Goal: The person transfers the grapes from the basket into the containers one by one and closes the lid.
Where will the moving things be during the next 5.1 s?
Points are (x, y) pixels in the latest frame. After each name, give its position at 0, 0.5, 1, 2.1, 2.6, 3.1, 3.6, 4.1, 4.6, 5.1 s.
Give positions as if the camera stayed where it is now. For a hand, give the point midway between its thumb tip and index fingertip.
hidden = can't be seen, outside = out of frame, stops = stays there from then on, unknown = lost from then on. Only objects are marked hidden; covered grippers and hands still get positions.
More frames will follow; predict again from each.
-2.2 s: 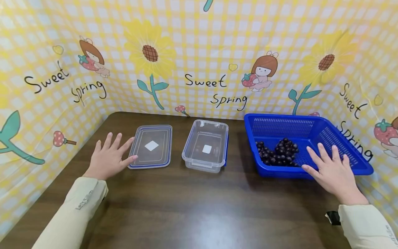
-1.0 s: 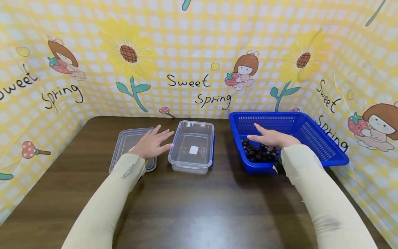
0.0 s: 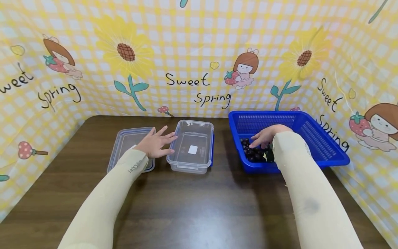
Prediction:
bunch of dark grapes: (252, 151) (252, 151) (252, 151) (252, 153) (252, 152) (253, 150) (253, 139) (249, 130) (231, 130) (209, 136)
right hand: (243, 142) (242, 142) (241, 146) (238, 150) (239, 150) (243, 149) (245, 135) (241, 124) (221, 123) (200, 128)

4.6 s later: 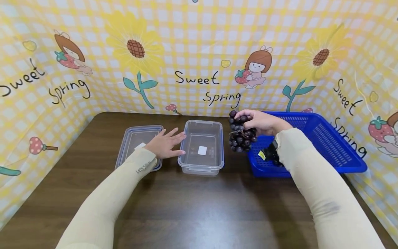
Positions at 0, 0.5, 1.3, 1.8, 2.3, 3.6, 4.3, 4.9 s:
bunch of dark grapes: (241, 131) (219, 136) (199, 143) (197, 149) stops
right hand: (232, 124) (209, 128) (189, 136) (187, 144) (184, 144) (200, 135) (223, 130) (262, 129)

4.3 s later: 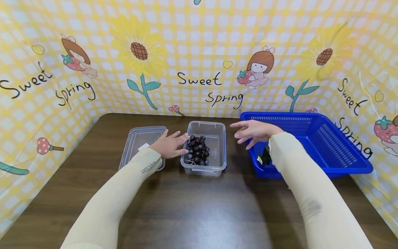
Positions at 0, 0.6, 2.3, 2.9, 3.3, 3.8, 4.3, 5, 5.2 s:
bunch of dark grapes: (284, 149) (284, 149) (283, 151) (272, 151) (270, 152) (271, 150) (277, 136) (267, 134) (257, 135)
right hand: (225, 130) (264, 129) (273, 144) (262, 147) (260, 149) (263, 147) (266, 127) (256, 123) (247, 124)

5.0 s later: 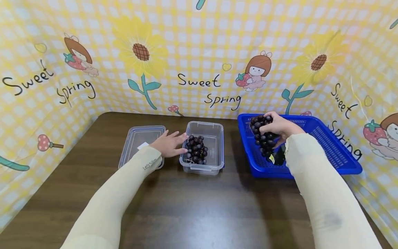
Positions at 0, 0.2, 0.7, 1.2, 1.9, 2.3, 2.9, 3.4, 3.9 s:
bunch of dark grapes: (264, 134) (254, 135) (224, 128) (211, 130) (210, 139) (210, 143) (211, 146) stops
right hand: (253, 124) (244, 125) (217, 119) (204, 122) (203, 133) (202, 138) (207, 133) (206, 140) (197, 138)

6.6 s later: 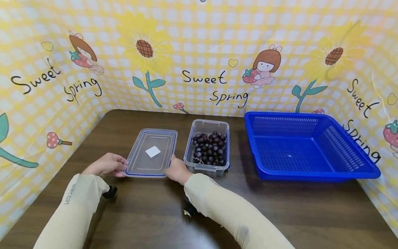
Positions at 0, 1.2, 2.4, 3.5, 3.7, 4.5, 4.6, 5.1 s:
clear plastic lid with blue trim: (153, 151) (193, 133) (206, 129) (209, 120) (210, 120) (211, 127) stops
left hand: (123, 167) (164, 144) (171, 138) (182, 117) (180, 116) (184, 116) stops
right hand: (165, 161) (207, 144) (222, 131) (229, 120) (230, 117) (226, 118) stops

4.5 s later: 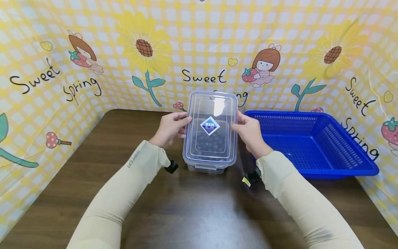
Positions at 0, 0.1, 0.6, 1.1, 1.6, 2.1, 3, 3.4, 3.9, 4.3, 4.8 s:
clear plastic lid with blue trim: (211, 127) (211, 127) (211, 125) (212, 124) (209, 128) (208, 133) (208, 137) stops
left hand: (185, 115) (185, 117) (186, 117) (188, 118) (187, 125) (186, 129) (186, 132) (186, 133) stops
right hand: (226, 117) (225, 119) (226, 117) (225, 119) (221, 126) (221, 130) (220, 134) stops

